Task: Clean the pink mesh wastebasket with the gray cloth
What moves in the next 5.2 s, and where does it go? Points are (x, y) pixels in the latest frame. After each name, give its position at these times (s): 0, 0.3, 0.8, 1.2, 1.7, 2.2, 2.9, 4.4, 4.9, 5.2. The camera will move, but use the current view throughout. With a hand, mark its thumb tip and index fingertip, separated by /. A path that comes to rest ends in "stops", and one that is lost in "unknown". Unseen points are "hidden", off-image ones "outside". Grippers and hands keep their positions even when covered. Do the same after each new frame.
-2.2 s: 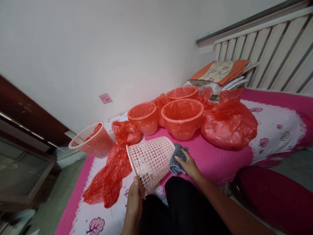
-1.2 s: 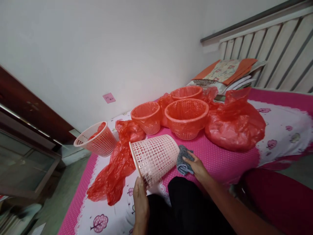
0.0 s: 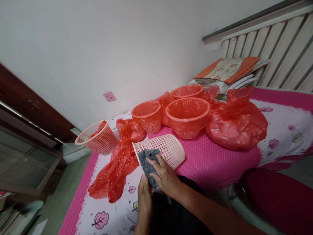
gray cloth: (150, 166) (149, 165) (152, 161) (160, 156) (167, 151) (173, 147) (181, 148) (185, 154) stops
left hand: (146, 173)/(154, 175) (146, 173)/(153, 174) (145, 171)/(151, 167) stops
right hand: (153, 172)/(146, 158) (152, 173)/(142, 160) (159, 166)/(148, 155) (167, 161)/(156, 150) (172, 155)/(164, 145) (176, 151)/(170, 140) (181, 150)/(178, 139) (184, 153)/(184, 144) stops

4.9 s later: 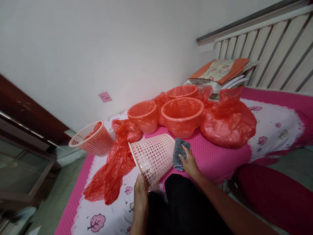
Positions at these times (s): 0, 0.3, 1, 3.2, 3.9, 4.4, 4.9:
gray cloth: (180, 153) (181, 154) (182, 156) (185, 167) (155, 160) (143, 164) (143, 161)
left hand: (141, 172)/(148, 169) (141, 172)/(148, 168) (141, 171)/(148, 167) (138, 166)/(145, 168) (140, 170)/(148, 166) unknown
right hand: (180, 153)/(180, 144) (180, 154)/(181, 145) (180, 155)/(181, 146) (184, 166)/(180, 156) (158, 162)/(151, 153) (145, 173)/(136, 160) (148, 166)/(138, 156)

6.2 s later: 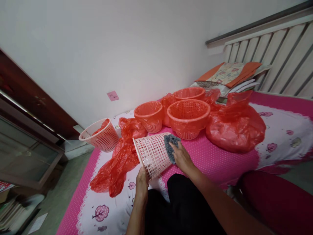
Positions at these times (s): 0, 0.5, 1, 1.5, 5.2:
pink mesh wastebasket: (156, 154) (156, 154) (155, 154) (155, 154) (161, 159)
gray cloth: (172, 146) (177, 146) (180, 150) (182, 152) (157, 163)
left hand: (143, 165)/(150, 163) (144, 165)/(150, 163) (144, 165)/(150, 163) (144, 165)/(150, 163) (142, 156)/(151, 155)
right hand: (175, 152)/(168, 142) (178, 152)/(174, 140) (180, 154)/(178, 143) (180, 155)/(180, 145) (161, 169)/(153, 156)

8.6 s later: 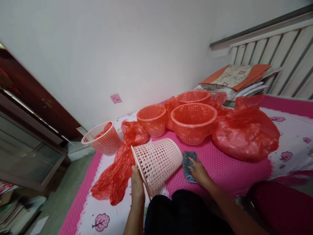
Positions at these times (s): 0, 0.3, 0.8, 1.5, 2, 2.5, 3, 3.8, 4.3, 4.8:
gray cloth: (190, 166) (192, 165) (195, 161) (156, 168) (152, 170) (162, 164) (177, 151) (186, 155) (189, 159) (189, 164)
left hand: (134, 166)/(143, 163) (144, 182)/(146, 176) (145, 163)/(151, 166) (143, 164)/(152, 161) (142, 165)/(152, 164) (143, 163)/(153, 162) (144, 163)/(153, 165) (143, 163)/(154, 162) (142, 162)/(152, 160) (144, 178)/(145, 172)
right hand: (189, 166)/(186, 156) (191, 164)/(189, 156) (194, 161)/(192, 152) (161, 175)/(152, 162) (156, 180)/(145, 167) (168, 172)/(157, 159) (181, 157)/(175, 147) (187, 157)/(183, 147) (189, 161)/(187, 151) (189, 164)/(186, 155)

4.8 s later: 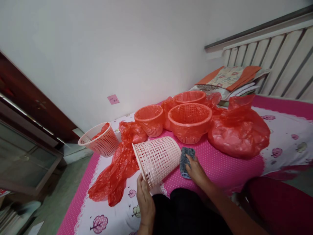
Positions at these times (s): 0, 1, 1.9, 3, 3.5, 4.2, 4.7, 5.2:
gray cloth: (187, 162) (151, 164) (173, 153) (190, 157) (190, 160) (195, 161) (165, 162) (154, 166)
left hand: (143, 177)/(143, 171) (145, 170)/(152, 171) (145, 167)/(154, 168) (146, 165)/(156, 166) (144, 161)/(154, 164) (143, 156)/(152, 158) stops
right hand: (187, 162)/(184, 153) (152, 176)/(144, 165) (174, 158)/(168, 148) (188, 157)/(188, 149) (188, 160)/(188, 152) (193, 159)/(192, 152) (166, 166)/(162, 154) (160, 173)/(149, 162)

